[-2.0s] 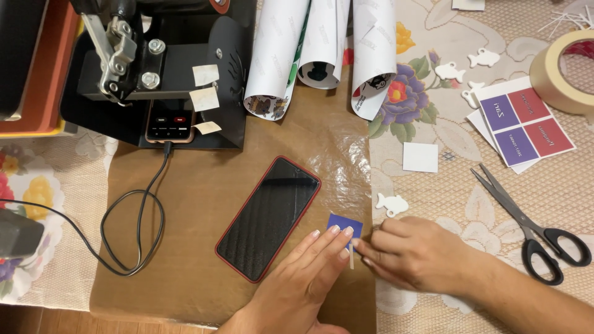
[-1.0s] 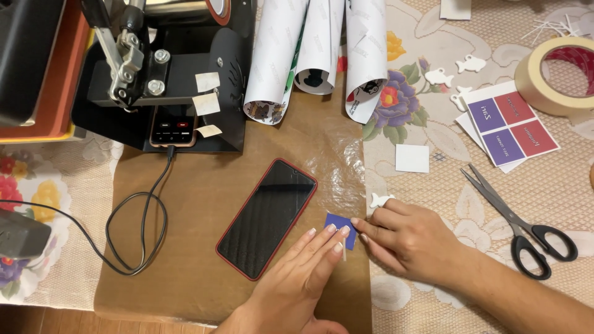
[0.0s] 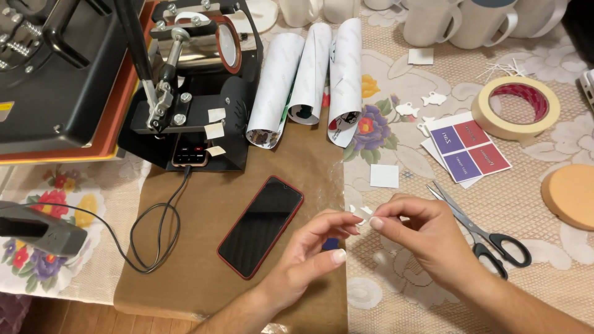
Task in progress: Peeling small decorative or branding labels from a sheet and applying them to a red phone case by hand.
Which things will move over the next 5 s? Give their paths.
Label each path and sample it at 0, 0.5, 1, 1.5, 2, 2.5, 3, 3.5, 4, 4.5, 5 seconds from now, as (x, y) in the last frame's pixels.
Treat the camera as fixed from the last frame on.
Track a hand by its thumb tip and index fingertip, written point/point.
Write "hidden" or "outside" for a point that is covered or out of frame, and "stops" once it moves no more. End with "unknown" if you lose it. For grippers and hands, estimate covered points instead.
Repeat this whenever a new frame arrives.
blue printed paper label with white back: (330, 244) (326, 235) (325, 237) (353, 214) (361, 216) (360, 216) (360, 214) (338, 209) (336, 209) (356, 189) (356, 189)
white fish-shaped tag: (360, 213) (360, 213) (360, 213) (360, 213) (360, 213) (360, 213) (360, 213) (360, 213) (366, 216) (400, 191) (410, 190)
small strip of masking tape: (363, 213) (380, 183) (381, 168) (364, 183) (375, 180) (378, 177) (381, 176) (360, 183) (360, 183) (411, 150) (428, 148)
left hand: (341, 255)/(359, 221) (319, 229)/(321, 223) (315, 235)/(317, 226) (350, 223)/(337, 216) (339, 216)/(342, 213) (323, 204)/(342, 202) (337, 216)/(343, 211) (323, 209)/(329, 207) (321, 206)/(329, 208) (343, 183)/(347, 187) (343, 186)/(345, 188)
right hand: (372, 221)/(370, 224) (391, 227)/(384, 190) (388, 217)/(381, 175) (365, 240)/(366, 190) (373, 227)/(379, 191) (378, 222)/(383, 190) (379, 224)/(385, 188) (363, 230)/(368, 179) (362, 227)/(366, 182) (405, 195)/(417, 158) (416, 192)/(431, 161)

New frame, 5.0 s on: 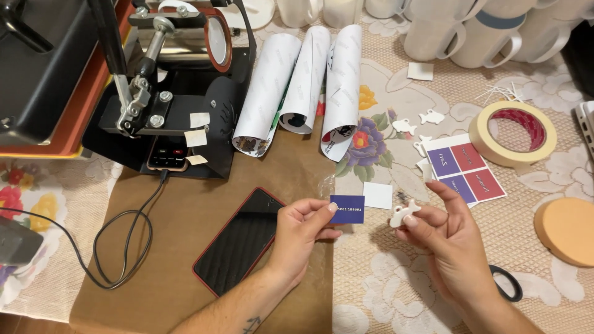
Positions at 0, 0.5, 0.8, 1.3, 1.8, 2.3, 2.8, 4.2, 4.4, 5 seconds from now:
blue printed paper label with white back: (347, 209) (352, 214) (354, 218) (345, 208) (346, 207) (349, 206) (377, 241) (369, 240) (370, 241) (370, 236)
white fish-shaped tag: (404, 214) (395, 216) (392, 218) (393, 223) (377, 242) (376, 242) (374, 261) (368, 234) stops
small strip of masking tape: (426, 173) (426, 175) (423, 173) (438, 186) (422, 197) (403, 198) (370, 209) (399, 189) stops
left hand: (334, 207)/(337, 208) (339, 213)/(341, 215) (341, 215)/(343, 217) (331, 207)/(334, 207) (331, 208)/(333, 204) (337, 212)/(334, 208) (361, 241)/(362, 234) (360, 237)/(360, 230) (363, 239)/(362, 231) (373, 251)/(371, 229)
right hand: (411, 220)/(428, 186) (400, 225)/(425, 186) (400, 227)/(421, 182) (404, 234)/(441, 197) (392, 250)/(423, 206) (389, 244)/(407, 208) (381, 264)/(374, 220) (386, 243)/(402, 200) (385, 243)/(404, 200) (385, 238)/(405, 203)

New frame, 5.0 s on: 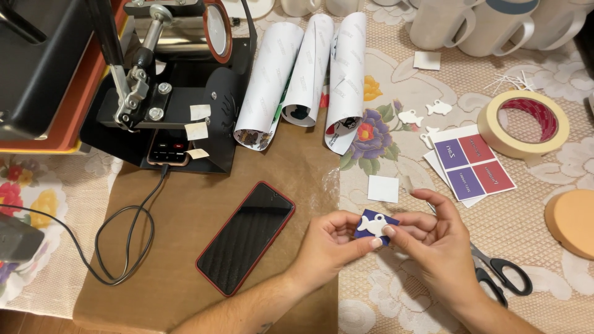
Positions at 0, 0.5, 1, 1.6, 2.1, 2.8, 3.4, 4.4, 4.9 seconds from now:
smartphone in red cat-sticker case: (246, 238) (246, 238) (261, 226) (353, 264) (354, 262) (363, 267) stops
blue printed paper label with white back: (376, 230) (373, 225) (348, 234) (359, 225) (362, 220) (357, 220) (352, 210) (358, 221) (356, 211)
white fish-shaped tag: (373, 225) (370, 223) (344, 228) (356, 222) (360, 217) (354, 216) (352, 209) hidden hidden
small strip of masking tape: (407, 184) (401, 186) (366, 190) (370, 178) (376, 181) (370, 179) (361, 167) (362, 173) (361, 156)
left hand: (379, 245)/(377, 223) (374, 240)/(368, 217) (270, 253)/(236, 210) (325, 245)/(359, 245) (334, 244)/(348, 260) (327, 236)/(325, 250) (340, 210)/(338, 206) (346, 213)/(336, 190) (348, 211)/(345, 204)
right hand: (391, 232)/(411, 196) (387, 235)/(403, 197) (362, 239)/(370, 198) (371, 225)/(376, 187) (376, 218)/(380, 190) (368, 220)/(379, 185) (363, 215)/(372, 173) (362, 229)/(371, 182) (358, 215)/(370, 163)

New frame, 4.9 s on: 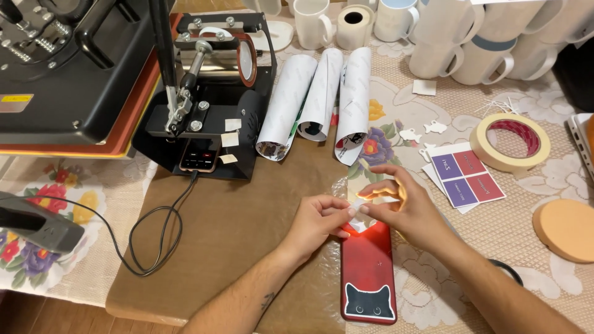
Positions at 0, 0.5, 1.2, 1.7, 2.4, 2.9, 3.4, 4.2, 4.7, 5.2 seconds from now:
blue printed paper label with white back: (360, 213) (366, 216) (378, 221) (368, 202) (361, 213) (365, 219) (362, 223) (358, 219) (360, 223) (360, 223)
small strip of masking tape: (364, 164) (370, 169) (394, 186) (389, 190) (381, 197) (377, 196) (374, 199) (382, 194) stops
left hand: (353, 214)/(351, 209) (350, 209)/(342, 200) (377, 234)/(380, 211) (355, 203)/(354, 191) (357, 212)/(359, 200) (344, 206)/(342, 204) (350, 218)/(352, 221) (350, 217)/(350, 216) (352, 222)/(353, 221) (352, 222)/(353, 221)
right hand: (362, 215)/(372, 171) (376, 210)/(377, 174) (396, 227)/(401, 191) (382, 214)/(393, 195) (373, 224)/(388, 201) (373, 226)/(385, 204) (374, 227)/(381, 207) (380, 226)/(386, 204) stops

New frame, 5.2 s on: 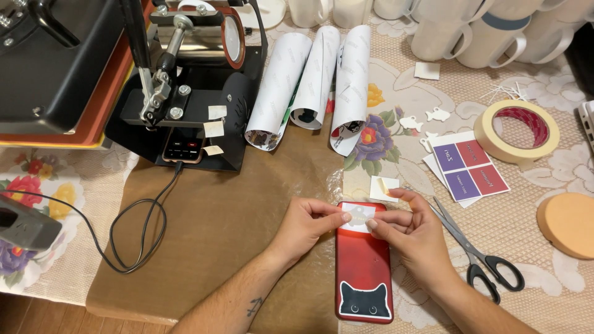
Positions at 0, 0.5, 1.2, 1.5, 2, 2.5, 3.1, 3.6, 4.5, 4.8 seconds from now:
left hand: (349, 217)/(349, 215) (339, 203)/(340, 219) (347, 216)/(347, 214) (347, 216)/(345, 216) (348, 217)/(346, 215) (342, 204)/(325, 229) (341, 209)/(342, 221) (343, 214)/(342, 213) (344, 211)/(345, 215) (344, 211)/(346, 210)

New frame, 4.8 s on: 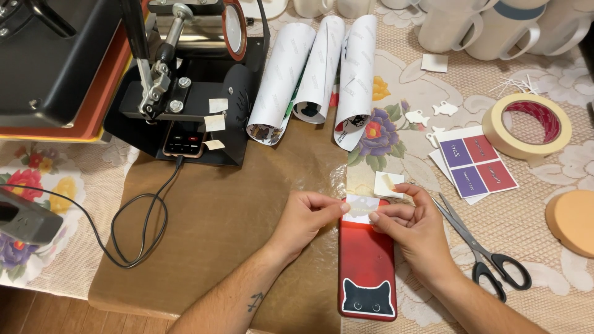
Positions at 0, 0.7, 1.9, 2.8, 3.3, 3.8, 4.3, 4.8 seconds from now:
left hand: (348, 207)/(349, 206) (348, 210)/(348, 209) (343, 203)/(343, 216) (343, 204)/(346, 207) (352, 212)/(351, 211) (349, 210)/(346, 210) stops
right hand: (377, 216)/(394, 192) (376, 217)/(394, 192) (377, 215)/(396, 191) (377, 214)/(396, 190) (377, 215)/(393, 192) (391, 206)/(401, 190) stops

